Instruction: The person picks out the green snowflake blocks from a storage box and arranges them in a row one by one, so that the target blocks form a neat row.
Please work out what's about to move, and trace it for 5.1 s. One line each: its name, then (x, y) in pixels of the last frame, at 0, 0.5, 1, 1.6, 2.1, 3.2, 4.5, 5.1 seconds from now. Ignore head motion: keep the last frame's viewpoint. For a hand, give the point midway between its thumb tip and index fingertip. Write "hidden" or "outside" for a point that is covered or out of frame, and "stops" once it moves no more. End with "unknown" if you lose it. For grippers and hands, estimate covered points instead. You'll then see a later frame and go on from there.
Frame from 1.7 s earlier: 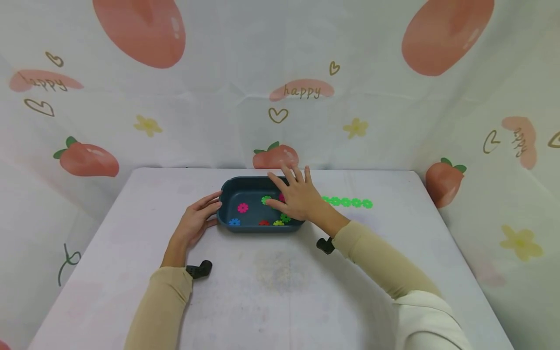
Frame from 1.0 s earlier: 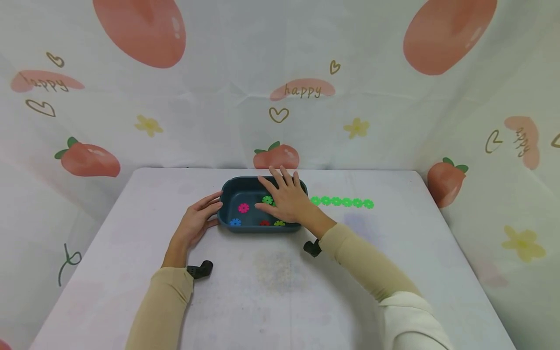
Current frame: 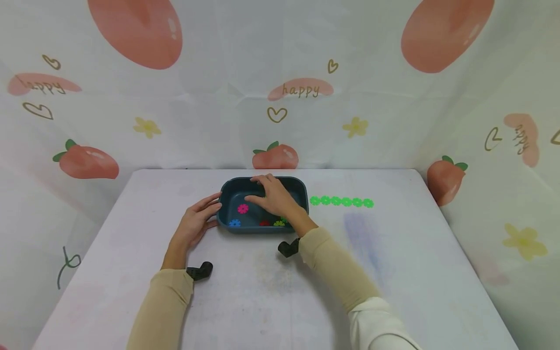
green snowflake block: (265, 200) (265, 200) (265, 200) (263, 203) (256, 201) (270, 188) (312, 187) (332, 186)
right hand: (245, 191) (247, 193) (257, 198) (257, 203) (250, 201) (265, 188) (308, 184) (331, 184)

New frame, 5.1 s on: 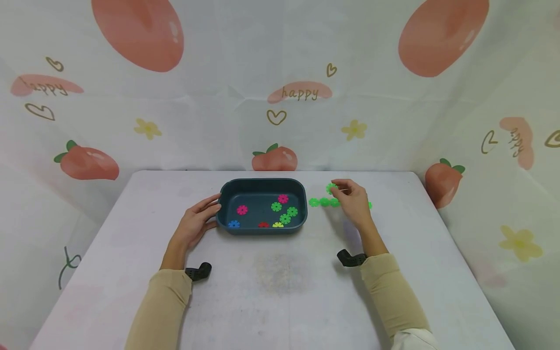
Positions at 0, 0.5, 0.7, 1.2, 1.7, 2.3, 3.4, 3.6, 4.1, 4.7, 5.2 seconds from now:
green snowflake block: (331, 188) (347, 191) (352, 192) (366, 196) (375, 200) (378, 204) hidden hidden hidden (377, 205) (377, 205)
right hand: (329, 185) (345, 188) (352, 189) (367, 192) (378, 199) (381, 202) (371, 188) (364, 186) (347, 181) (331, 183) (314, 187)

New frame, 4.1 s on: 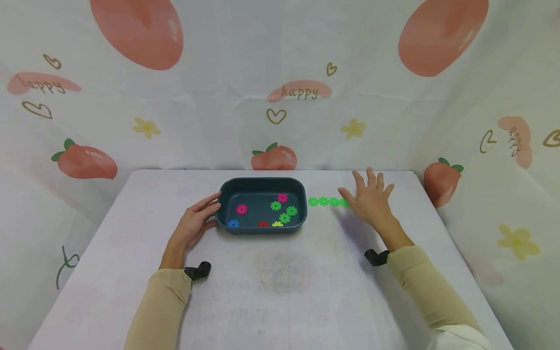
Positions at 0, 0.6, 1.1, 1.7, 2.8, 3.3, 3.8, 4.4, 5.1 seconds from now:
green snowflake block: (276, 205) (276, 205) (276, 205) (276, 205) (276, 205) (276, 205) (276, 205) (276, 205) (264, 206)
right hand: (347, 180) (331, 182) (314, 186) unknown

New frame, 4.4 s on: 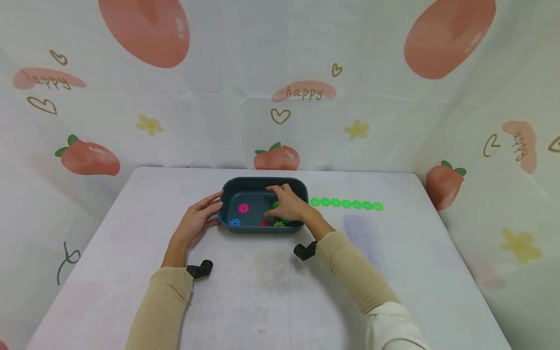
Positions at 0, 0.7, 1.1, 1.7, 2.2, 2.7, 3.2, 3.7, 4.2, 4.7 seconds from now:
green snowflake block: (277, 205) (266, 206) (260, 206) (259, 206) (258, 209) (256, 207) (256, 194) (266, 191) (282, 188) (296, 184)
right hand: (262, 202) (256, 205) (253, 204) (254, 207) (254, 210) (253, 206) (254, 194) (263, 190) (280, 185) (295, 182)

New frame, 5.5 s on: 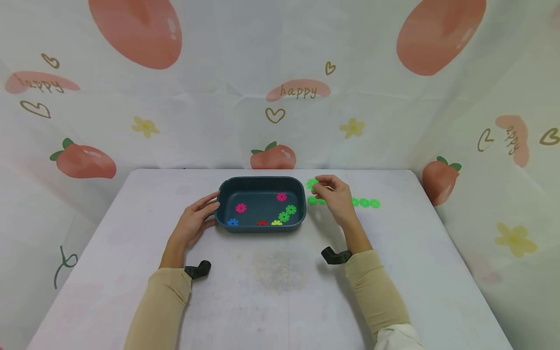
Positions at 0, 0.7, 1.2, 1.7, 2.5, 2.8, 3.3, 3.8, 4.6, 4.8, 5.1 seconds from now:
green snowflake block: (312, 184) (334, 188) (348, 194) (366, 196) (389, 200) (387, 202) (385, 202) (385, 203) hidden hidden hidden
right hand: (312, 182) (335, 186) (351, 192) (371, 194) (393, 199) (391, 199) (391, 201) (390, 199) (376, 183) (369, 181) (360, 180)

